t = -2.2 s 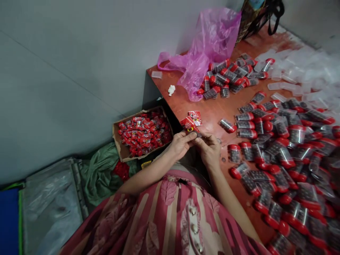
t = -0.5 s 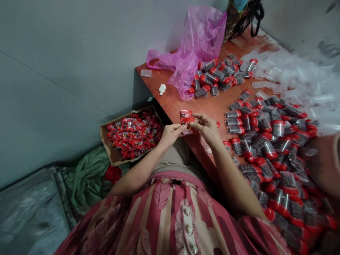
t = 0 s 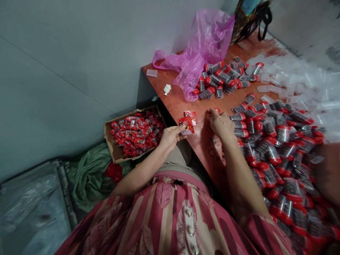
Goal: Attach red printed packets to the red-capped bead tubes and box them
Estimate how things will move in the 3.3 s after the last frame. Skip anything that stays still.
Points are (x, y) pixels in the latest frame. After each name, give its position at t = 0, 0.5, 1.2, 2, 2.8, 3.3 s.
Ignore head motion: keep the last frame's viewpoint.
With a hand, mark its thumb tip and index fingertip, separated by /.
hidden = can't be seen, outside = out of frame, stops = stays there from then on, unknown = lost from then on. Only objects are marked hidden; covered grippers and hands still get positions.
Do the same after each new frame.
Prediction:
red-capped bead tube: (216, 113) (193, 137) (193, 136) (194, 133) (190, 137) (191, 137)
left hand: (187, 125)/(185, 128) (181, 119)/(180, 123) (193, 125)/(192, 127) (195, 129)/(193, 133) (189, 130)/(190, 135) (183, 129)/(188, 133)
right hand: (211, 116)/(212, 110) (191, 143)/(197, 137) (191, 141)/(198, 136) (191, 138)/(197, 135) (189, 141)/(194, 139) (193, 139)/(194, 139)

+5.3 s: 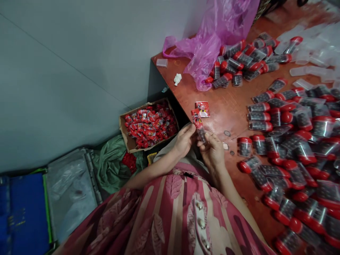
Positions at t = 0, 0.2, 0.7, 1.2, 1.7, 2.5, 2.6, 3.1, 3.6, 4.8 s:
left hand: (198, 127)/(201, 131) (201, 125)/(201, 126) (199, 122)/(199, 129) (199, 129)/(198, 127) (197, 130)/(198, 131) (196, 130)/(198, 133) (196, 131)/(197, 134) (198, 135)/(198, 136) (193, 122)/(195, 127) (195, 128)/(196, 128)
right hand: (205, 134)/(204, 135) (200, 137)/(199, 132) (200, 138)/(201, 132) (202, 139)/(204, 135) (202, 140)/(203, 138) (203, 140)/(201, 139) (204, 140)/(202, 140) (202, 136)/(201, 132) (199, 138)/(202, 131) (204, 136)/(207, 133)

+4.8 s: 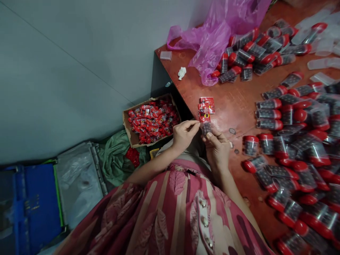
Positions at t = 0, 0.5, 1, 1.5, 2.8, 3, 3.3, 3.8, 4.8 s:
red-capped bead tube: (206, 127) (205, 128) (206, 128) (205, 129) (207, 133) (206, 134) (205, 135) (226, 131) hidden
red printed packet: (204, 115) (204, 115) (205, 115) (204, 117) (203, 124) (202, 126) (199, 122) (200, 120) (213, 130)
left hand: (199, 124)/(200, 124) (197, 125)/(198, 127) (198, 124)/(200, 124) (197, 124)/(199, 127) (203, 124)/(201, 124) (202, 124)/(200, 126) (199, 120)/(198, 122) (201, 124)/(199, 120) (208, 124)/(206, 128)
right hand: (207, 133)/(211, 130) (207, 134)/(210, 131) (207, 134)/(210, 131) (205, 135)/(210, 131) (210, 134)/(210, 125) (208, 137)/(209, 127) (208, 138)/(208, 129) (230, 130)/(228, 124) (224, 125)/(225, 122)

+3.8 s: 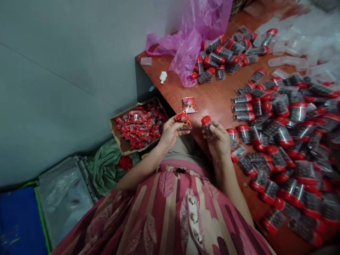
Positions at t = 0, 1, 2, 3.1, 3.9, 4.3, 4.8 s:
red-capped bead tube: (208, 127) hidden hidden (199, 130) (192, 129) (193, 127) (191, 126)
red printed packet: (183, 120) (196, 128) (188, 128) (182, 123) (182, 120) (190, 119) (188, 122)
left hand: (184, 124)/(183, 120) (190, 123)/(190, 127) (182, 124)/(184, 126) (176, 116)/(178, 118) (187, 121)/(186, 123) (192, 123)/(192, 124) (192, 126)/(193, 127)
right hand: (210, 126)/(209, 121) (204, 122)/(205, 119) (201, 128)/(200, 122) (199, 134)/(201, 128) (193, 135)/(201, 130) (193, 133)/(201, 129) (194, 130)/(199, 128)

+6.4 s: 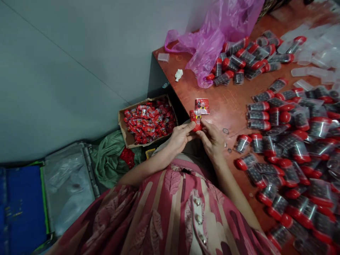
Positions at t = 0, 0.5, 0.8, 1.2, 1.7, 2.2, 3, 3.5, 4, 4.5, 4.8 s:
red-capped bead tube: (196, 123) (207, 121) (207, 122) (201, 122) hidden hidden hidden hidden hidden hidden hidden
red printed packet: (195, 120) (208, 118) (207, 119) (201, 120) hidden hidden hidden hidden hidden hidden hidden
red-capped bead tube: (223, 79) (223, 79) (223, 79) (223, 79) (223, 79) (223, 79) (223, 79) (222, 88) (229, 124) (220, 127) (207, 126)
red printed packet: (202, 106) (202, 106) (202, 106) (202, 106) (202, 106) (204, 104) (197, 106) (191, 104) (187, 107) (192, 109) (198, 108)
left hand: (194, 122)/(198, 125) (204, 131)/(205, 123) (205, 133)/(208, 127) (200, 131)/(201, 132) (179, 115)/(180, 107) (203, 108)/(204, 105) (199, 105)/(196, 113) (192, 102)/(190, 108) (188, 104)/(186, 108) (192, 107)/(192, 109) (199, 108)/(198, 111)
right hand: (199, 132)/(202, 122) (206, 126)/(204, 123) (207, 127)/(202, 127) (202, 129)/(201, 129) (181, 126)/(180, 120) (213, 111)/(212, 109) (219, 82)/(220, 83) (227, 89)/(221, 86) (227, 115)/(237, 116) (219, 126)/(222, 125) (206, 130)/(210, 126)

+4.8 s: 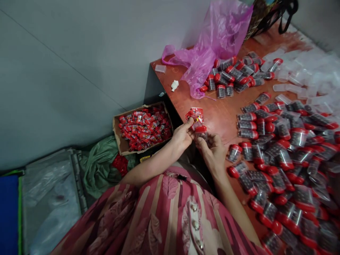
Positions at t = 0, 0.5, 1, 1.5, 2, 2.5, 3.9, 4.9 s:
red printed packet: (193, 118) (197, 118) (203, 120) (200, 123) (206, 123) (203, 127) hidden hidden
left hand: (193, 118)/(193, 121) (202, 124)/(201, 126) (206, 126)/(205, 129) (205, 129)/(205, 132) (209, 133)/(206, 136) (206, 137)/(206, 138) (171, 127)/(176, 126) (200, 120)/(200, 116)
right hand: (200, 139)/(204, 135) (202, 139)/(210, 133) (204, 137)/(213, 132) stops

